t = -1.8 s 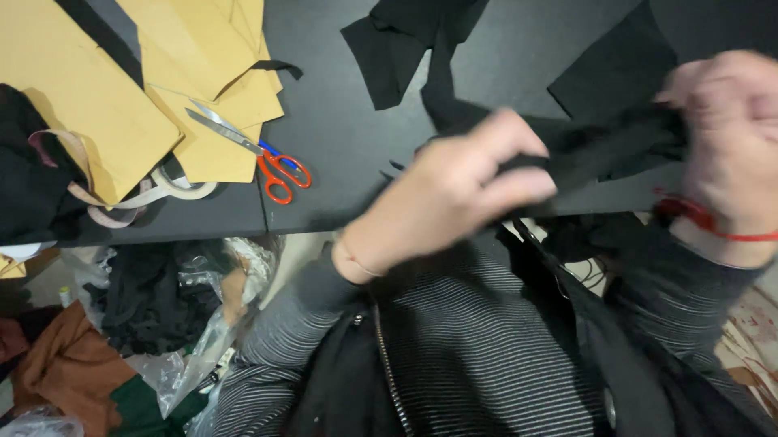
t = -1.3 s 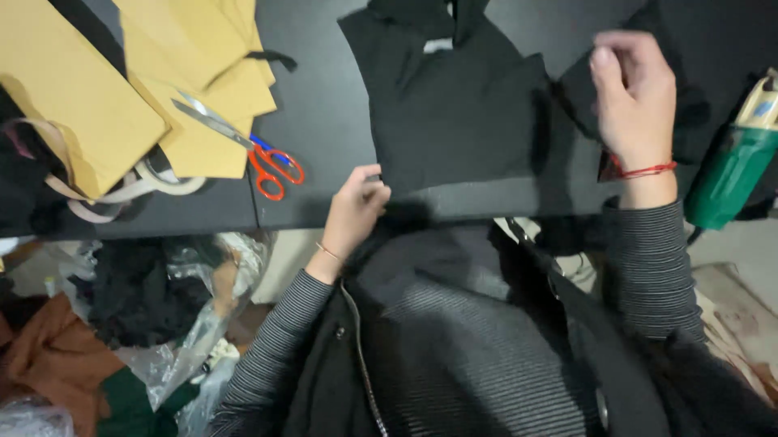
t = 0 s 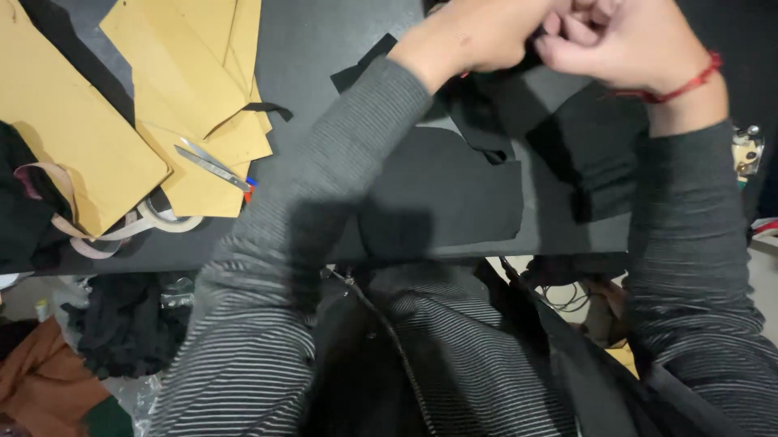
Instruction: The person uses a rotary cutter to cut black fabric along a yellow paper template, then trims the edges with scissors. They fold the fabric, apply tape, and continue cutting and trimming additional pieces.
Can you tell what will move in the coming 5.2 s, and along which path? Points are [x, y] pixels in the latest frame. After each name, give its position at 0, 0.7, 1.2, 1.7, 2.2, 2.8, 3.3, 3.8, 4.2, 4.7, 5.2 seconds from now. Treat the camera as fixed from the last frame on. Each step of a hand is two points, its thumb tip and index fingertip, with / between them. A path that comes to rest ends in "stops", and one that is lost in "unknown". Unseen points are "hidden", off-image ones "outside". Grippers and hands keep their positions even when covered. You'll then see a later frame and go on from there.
large black fabric piece: [450, 170] [461, 148] [448, 150] [437, 152] [463, 142] [440, 158] [439, 152] [439, 153] [440, 156] [442, 154] [426, 135]
left hand: [524, 39]/[559, 16] [555, 72]/[586, 48] unknown
right hand: [544, 50]/[557, 45] [622, 83]/[621, 66] unknown

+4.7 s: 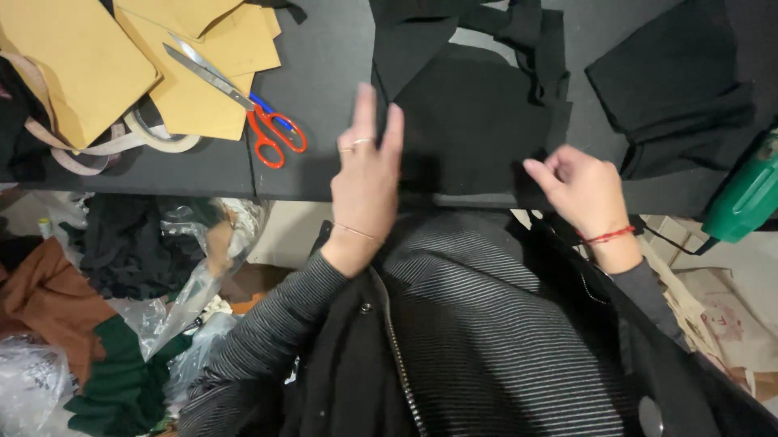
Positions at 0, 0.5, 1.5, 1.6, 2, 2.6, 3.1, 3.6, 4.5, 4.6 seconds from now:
large black fabric piece: [472, 109] [460, 83] [425, 71] stops
yellow paper template: hidden hidden [466, 142] [464, 146] [460, 143] [443, 137] stops
small orange tailor's chalk: hidden hidden hidden hidden hidden [517, 103] [500, 121] [515, 122] [464, 96] [489, 100]
left hand: [387, 163]/[406, 106] [408, 130]/[406, 85] [413, 159]/[400, 129] [411, 158]/[393, 126] [476, 160]/[491, 135] [496, 165]/[503, 117] [493, 160]/[502, 113] [466, 158]/[480, 120] [426, 168]/[439, 124] [425, 167]/[438, 125]
right hand: [527, 162]/[548, 170] [499, 120]/[510, 90] [515, 158]/[515, 166] [516, 156]/[518, 173] [517, 161]/[531, 167] [523, 118]/[529, 112] [505, 138]/[508, 133] [523, 137]/[526, 129] [488, 102]/[489, 97] [514, 105]/[515, 102]

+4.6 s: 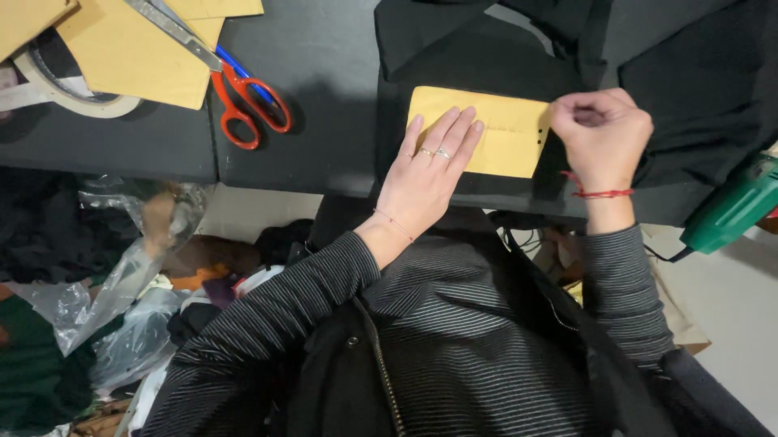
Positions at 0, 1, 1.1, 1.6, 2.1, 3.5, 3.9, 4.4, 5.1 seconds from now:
yellow paper template: [478, 131] [472, 130] [469, 130] [500, 109] [464, 130] [190, 79] [190, 79] hidden hidden
green electric rotary cutter: [733, 209] [733, 209] [733, 209] [733, 209] [733, 209] [630, 309] [561, 277] [575, 252] [595, 210]
small orange tailor's chalk: [553, 107] [498, 173] [522, 175] [405, 145] [424, 65] [668, 118] stops
left hand: [449, 167]/[475, 121] [410, 152]/[442, 135] [411, 153]/[438, 133] [458, 185]/[456, 156] [448, 174]/[454, 133] [516, 229]/[539, 215] [522, 221]/[541, 210] [520, 214]/[540, 205] [521, 210]/[537, 198]
right hand: [562, 106]/[564, 103] [499, 176]/[503, 171] [521, 178]/[526, 172] [401, 152]/[395, 140] [429, 76]/[425, 67] [633, 314]/[615, 291] [539, 288]/[555, 269] [554, 259]/[567, 240] [572, 214]/[581, 197]

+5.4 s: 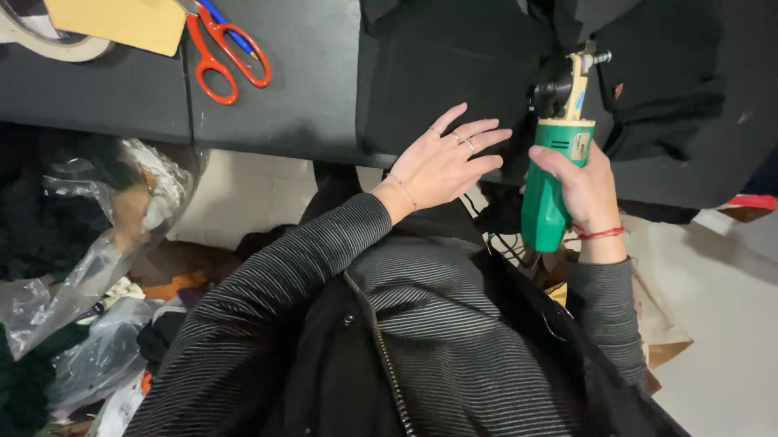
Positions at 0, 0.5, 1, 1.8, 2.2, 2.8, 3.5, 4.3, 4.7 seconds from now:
green electric rotary cutter: [559, 152] [603, 103] [580, 67] [456, 36] [352, 27] [246, 29] [527, 163] [467, 145] [406, 130]
left hand: [479, 175]/[494, 164] [496, 133]/[508, 116] [495, 128]/[507, 113] [490, 116]/[500, 105] [488, 109]/[498, 98] [476, 152]/[494, 107] [438, 180]/[453, 151] [439, 176]/[459, 156] [436, 176]/[453, 158]
right hand: [537, 153]/[543, 144] [606, 144]/[606, 87] [605, 112]/[592, 57] [525, 74]/[518, 18] [461, 61]/outside [395, 39]/outside [566, 193]/[562, 143] [522, 171]/[520, 123] [482, 154]/[474, 101]

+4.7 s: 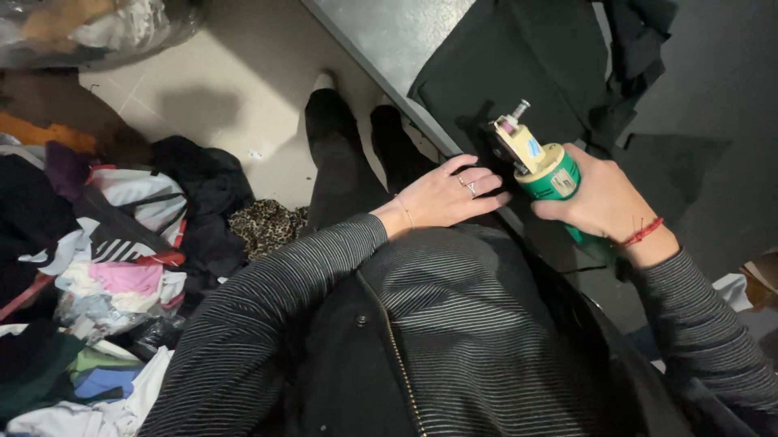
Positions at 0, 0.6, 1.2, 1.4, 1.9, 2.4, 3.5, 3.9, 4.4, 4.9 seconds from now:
green electric rotary cutter: [545, 170] [503, 125] [457, 217] [437, 218] [445, 194] [459, 183] [433, 230] [529, 243] [569, 236] [617, 228]
black fabric rectangle: hidden hidden [514, 144] [514, 144] [514, 144] [514, 144] [514, 144] [514, 144] [499, 126] [512, 152]
left hand: [478, 204]/[505, 198] [475, 205]/[502, 197] [420, 129]/[426, 126] [421, 149]/[431, 130] [411, 149]/[415, 143] [413, 138]/[423, 128] [477, 82]/[481, 68] [487, 92]/[496, 56] [479, 118]/[479, 80] [466, 111]/[465, 76]
right hand: [538, 210]/[548, 160] [503, 168]/[513, 118] [437, 223]/[455, 202] [418, 217]/[432, 210] [433, 184]/[437, 183] [447, 173]/[450, 172] [411, 239]/[434, 220] [504, 243]/[534, 251] [539, 141]/[573, 125] [419, 51]/[439, 18]

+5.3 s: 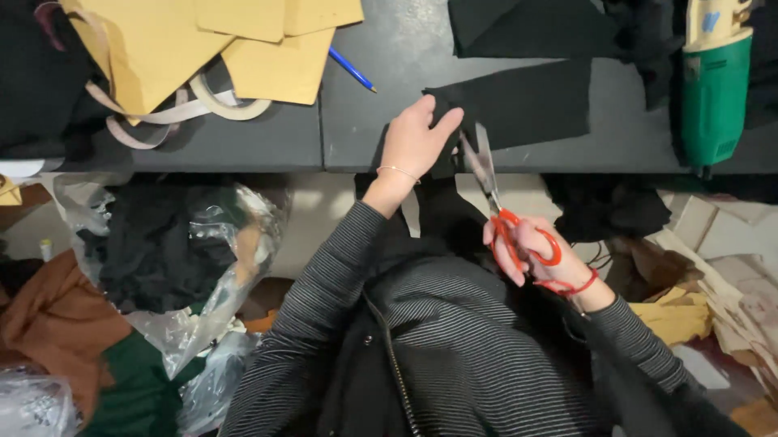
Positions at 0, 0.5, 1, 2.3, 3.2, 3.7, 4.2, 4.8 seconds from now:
large black fabric piece: [541, 27] [541, 27] [541, 27] [541, 27] outside [531, 4] [556, 6] [326, 97]
smaller black fabric remnant: [748, 41] [748, 41] [748, 41] [748, 41] [748, 41] [748, 41] [702, 26] hidden
green electric rotary cutter: [716, 75] [716, 75] [716, 75] [716, 75] [727, 79] outside outside outside
red-handled scissors: [501, 212] [478, 171] [481, 146] [554, 122] [764, 67] stops
black fabric rectangle: [517, 107] [528, 95] [531, 92] [649, 48] stops
small black fabric offcut: hidden hidden [445, 97] [455, 51] hidden hidden hidden hidden
left hand: [460, 114]/[432, 120] [453, 108]/[434, 102] [457, 109]/[439, 125] [471, 63]/[478, 42] outside [623, 20]/outside [661, 15]/outside [292, 157]/[312, 97]
right hand: [508, 225]/[490, 243] [481, 197]/[465, 198] [479, 175]/[470, 173] [540, 168]/[545, 140] [665, 122]/[730, 90] [758, 110]/outside [635, 76]/[642, 70] [635, 42]/[647, 26]

